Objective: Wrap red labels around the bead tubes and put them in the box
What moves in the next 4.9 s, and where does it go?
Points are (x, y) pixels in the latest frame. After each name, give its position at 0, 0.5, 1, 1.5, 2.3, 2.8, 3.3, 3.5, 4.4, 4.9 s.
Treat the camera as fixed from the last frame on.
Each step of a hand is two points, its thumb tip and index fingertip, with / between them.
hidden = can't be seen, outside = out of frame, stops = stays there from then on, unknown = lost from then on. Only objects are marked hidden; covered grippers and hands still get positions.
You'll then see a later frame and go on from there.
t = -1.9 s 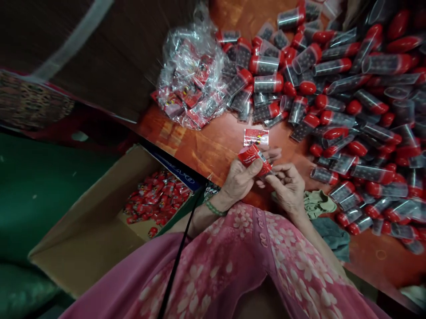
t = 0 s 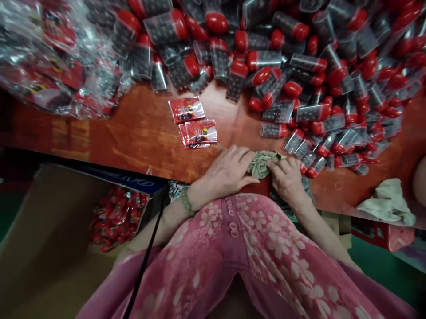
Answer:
pale green cloth: (262, 164) (266, 160) (261, 146) stops
red-capped bead tube: (274, 130) (274, 130) (263, 133) (251, 137) (243, 152) (289, 176) (288, 154) (253, 155) (232, 160) (223, 160)
red label sleeve: hidden hidden (202, 130) (199, 129) (208, 129) (206, 127) (210, 138) (210, 142) (204, 160) (206, 163)
left hand: (256, 179)/(252, 157) (273, 181)/(259, 164) (204, 144)/(214, 134) (208, 140)/(210, 134) (205, 139)/(206, 128) (203, 137)/(202, 131) (210, 139)/(213, 140) (213, 147)/(211, 148) (214, 163)/(211, 160) (215, 166)/(218, 161)
right hand: (271, 170)/(264, 163) (271, 163)/(269, 165) (269, 141)/(259, 125) (252, 142)/(254, 131) (241, 158)/(241, 151) (286, 181)/(288, 175) (284, 164)/(287, 155) (262, 163)/(260, 150) (234, 166)/(228, 157) (225, 164)/(221, 161)

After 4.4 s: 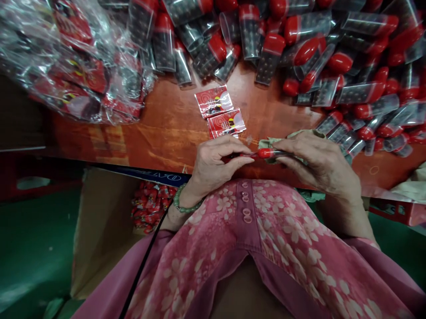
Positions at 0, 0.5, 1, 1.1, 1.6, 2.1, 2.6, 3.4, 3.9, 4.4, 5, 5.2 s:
red-capped bead tube: (274, 155) (263, 155) (259, 152) (262, 148) (244, 125) (237, 117) (232, 112) (225, 114) (122, 173) hidden hidden hidden
red label sleeve: (245, 157) (244, 159) (243, 154) (242, 150) (214, 106) (210, 89) (201, 91) (218, 110) (120, 174) hidden hidden hidden
red label sleeve: hidden hidden hidden hidden hidden hidden hidden hidden (223, 126) (225, 126) (231, 121) (229, 115)
left hand: (256, 160)/(252, 156) (255, 162)/(257, 157) (256, 162)/(259, 145) (256, 160)/(254, 122) (238, 123)/(246, 124) (223, 107)/(237, 108) (227, 96)/(234, 98) (229, 113)/(248, 117) (139, 174)/(141, 165) (164, 179)/(148, 165) (229, 130)/(236, 126) (239, 130)/(237, 126)
right hand: (278, 162)/(269, 152) (268, 160)/(261, 156) (263, 157)/(256, 151) (266, 153)/(259, 145) (253, 133)/(243, 122) (246, 130)/(242, 130) (235, 133)/(237, 123) (227, 136)/(233, 127) (226, 164)/(231, 159) (241, 133)/(231, 128) (254, 110)/(242, 105) (264, 88)/(251, 75)

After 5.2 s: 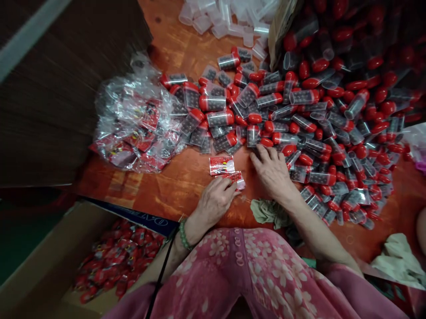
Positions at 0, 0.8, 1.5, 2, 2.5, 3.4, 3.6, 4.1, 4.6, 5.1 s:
red-capped bead tube: (253, 136) (256, 140) (251, 189) (247, 199) (245, 199) (238, 188) (233, 188) (230, 183) (234, 179) (230, 176)
red label sleeve: (233, 181) (233, 184) (223, 190) (225, 199) (224, 200) (219, 184) (214, 183) (210, 176) (217, 173) (219, 169)
left hand: (238, 192)/(237, 187) (234, 182)/(232, 185) (236, 194)/(230, 192) (237, 202)/(236, 201) (238, 204)/(237, 202) (226, 197)/(233, 193) (228, 187)/(230, 188) (221, 178)/(222, 181) (232, 179)/(236, 177) (229, 177)/(237, 177)
right hand: (260, 166)/(251, 156) (253, 154)/(251, 144) (253, 196)/(248, 186) (248, 204)/(235, 195) (245, 205)/(232, 199) (237, 194)/(235, 180) (233, 195)/(231, 179) (225, 194)/(229, 171) (228, 186)/(233, 181) (231, 189)/(230, 183)

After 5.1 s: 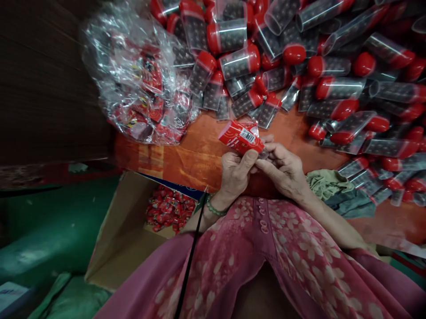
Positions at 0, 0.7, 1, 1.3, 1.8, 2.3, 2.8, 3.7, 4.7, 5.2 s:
red-capped bead tube: (255, 145) (214, 183) (150, 218) hidden hidden hidden hidden hidden hidden hidden
red label sleeve: (241, 137) (211, 182) (148, 218) hidden hidden hidden hidden hidden hidden hidden
red-capped bead tube: (333, 109) (333, 109) (333, 109) (333, 109) (333, 109) (333, 109) (326, 111) (286, 174) (272, 171) (271, 174)
red label sleeve: hidden (254, 157) (254, 157) (253, 154) (257, 152) (260, 148) (259, 150) (255, 173) stops
left hand: (253, 148)/(263, 147) (221, 186)/(231, 177) (162, 210)/(170, 199) (206, 188)/(196, 175) (250, 161)/(258, 157) (257, 157)/(259, 157) (256, 152)/(255, 157) (260, 175)/(255, 174) (262, 186)/(261, 161) (268, 181)/(266, 175)
right hand: (256, 162)/(255, 154) (235, 198)/(239, 186) (256, 179)/(254, 163) (267, 165)/(258, 160) (267, 167)/(260, 162) (343, 121)/(336, 98) (328, 121)/(327, 112) (277, 187)/(267, 171) (270, 178)/(266, 175) (270, 183)/(267, 174)

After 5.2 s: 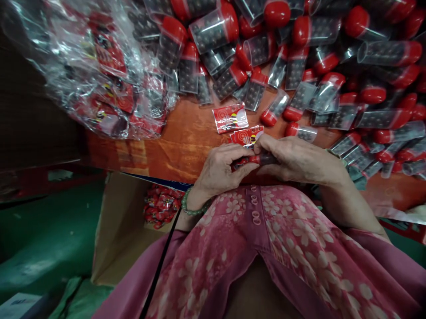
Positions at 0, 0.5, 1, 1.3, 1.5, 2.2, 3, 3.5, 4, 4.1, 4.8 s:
red-capped bead tube: (262, 159) (264, 162) (251, 140) (250, 139) (240, 140) (235, 147) hidden hidden hidden hidden hidden
red label sleeve: (245, 161) (246, 165) (218, 134) (216, 131) (208, 132) (222, 143) hidden hidden hidden hidden hidden
red-capped bead tube: (274, 107) (274, 107) (274, 107) (274, 107) (274, 107) (274, 107) (274, 107) (274, 107) (268, 110) (269, 111) (286, 138)
red label sleeve: hidden hidden hidden hidden hidden hidden (246, 142) (251, 135) (246, 136) stops
left hand: (259, 166)/(257, 160) (262, 168)/(260, 161) (232, 147)/(240, 140) (237, 142)/(247, 141) (223, 138)/(245, 139) (241, 151)/(253, 148) (160, 205)/(150, 200) (246, 154)/(256, 143) (250, 147)/(246, 147) (250, 148)/(247, 147) (248, 148)/(243, 151)
right hand: (262, 169)/(258, 160) (268, 166)/(260, 162) (258, 146)/(251, 135) (251, 149)/(248, 135) (248, 151)/(247, 137) (236, 165)/(249, 153) (261, 151)/(252, 144) (256, 151)/(249, 152) (275, 116)/(259, 103) (273, 114)/(258, 102) (280, 150)/(270, 135)

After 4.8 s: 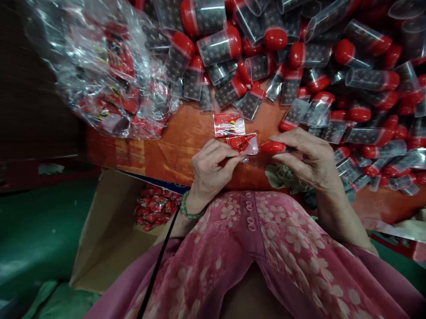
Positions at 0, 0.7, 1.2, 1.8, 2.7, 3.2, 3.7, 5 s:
red-capped bead tube: (278, 148) (258, 168) (255, 168) (247, 145) (237, 140) (229, 136) (227, 136) (120, 219)
red label sleeve: (244, 146) (244, 168) (232, 171) (227, 134) (219, 125) (221, 112) (219, 120) (114, 218)
left hand: (244, 155)/(239, 157) (246, 168)/(243, 172) (248, 180)/(247, 158) (236, 146)/(245, 146) (233, 138)/(247, 137) (225, 129)/(241, 127) (218, 126)/(240, 128) (128, 218)/(140, 211)
right hand: (273, 159)/(265, 144) (262, 172)/(250, 165) (255, 174)/(246, 170) (238, 153)/(241, 146) (235, 151)/(237, 151) (230, 151)/(231, 142) (232, 151)/(236, 148) (247, 166)/(245, 155)

